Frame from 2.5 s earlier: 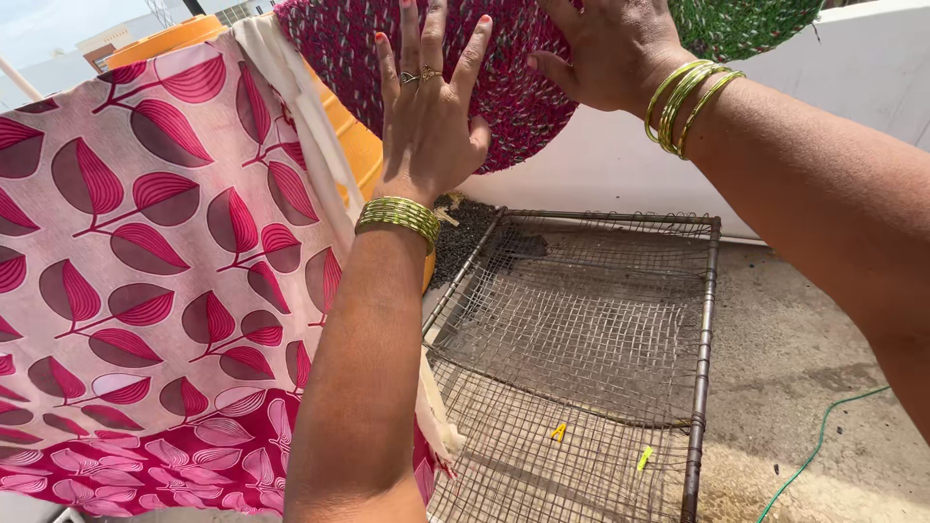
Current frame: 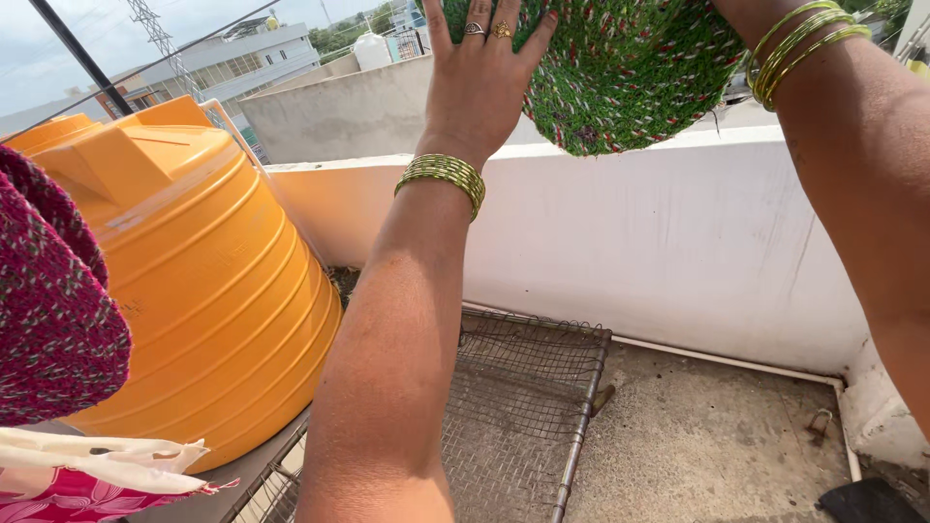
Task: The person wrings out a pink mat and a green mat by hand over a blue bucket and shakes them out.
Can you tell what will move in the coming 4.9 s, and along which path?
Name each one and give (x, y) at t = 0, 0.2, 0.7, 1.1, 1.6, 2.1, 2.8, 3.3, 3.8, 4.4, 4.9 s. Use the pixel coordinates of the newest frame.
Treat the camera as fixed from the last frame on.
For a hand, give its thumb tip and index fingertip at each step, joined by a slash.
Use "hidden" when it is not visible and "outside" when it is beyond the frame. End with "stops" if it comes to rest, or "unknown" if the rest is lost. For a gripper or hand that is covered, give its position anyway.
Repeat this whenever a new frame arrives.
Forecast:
pink woven mat: (51, 298) (51, 298) (51, 298) (51, 298) (4, 242) (106, 192) (375, 125) (330, 160) (372, 185) (372, 185) hidden
green woven mat: (632, 65) (707, 36) (625, 108) stops
pink leaf-patterned cloth: (80, 487) (80, 487) (80, 487) (80, 487) (80, 487) (80, 487) (80, 487) (80, 487) (80, 487) (80, 487) outside
left hand: (498, 62)/(550, 11) (561, 35)/outside (404, 77)/outside (208, 192)/(139, 116) (100, 256)/outside (220, 206)/(57, 124) (398, 135)/(292, 32) (334, 154)/(246, 72) (173, 281)/(87, 225) outside outside
right hand: (670, 8)/(673, 6) outside unknown

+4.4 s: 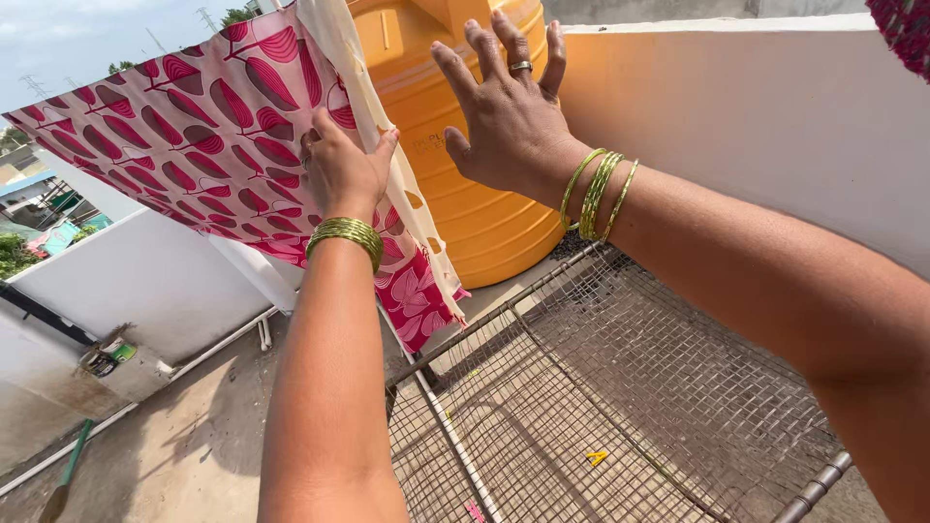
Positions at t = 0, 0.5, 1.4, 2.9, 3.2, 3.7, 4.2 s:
pink woven mat: (908, 29) hidden hidden outside (673, 33) (523, 91) (526, 83)
green woven mat: outside outside outside outside outside outside (920, 89)
pink leaf-patterned cloth: (254, 160) (204, 180) (189, 159) (362, 293) stops
left hand: (394, 136)/(314, 101) (319, 71)/(325, 67) (292, 90)/(259, 23) outside (514, 56)/(481, 49) (691, 58)/outside (483, 117)/(448, 36)
right hand: (453, 137)/(440, 40) (371, 64)/(379, 76) (341, 62)/outside outside outside unknown

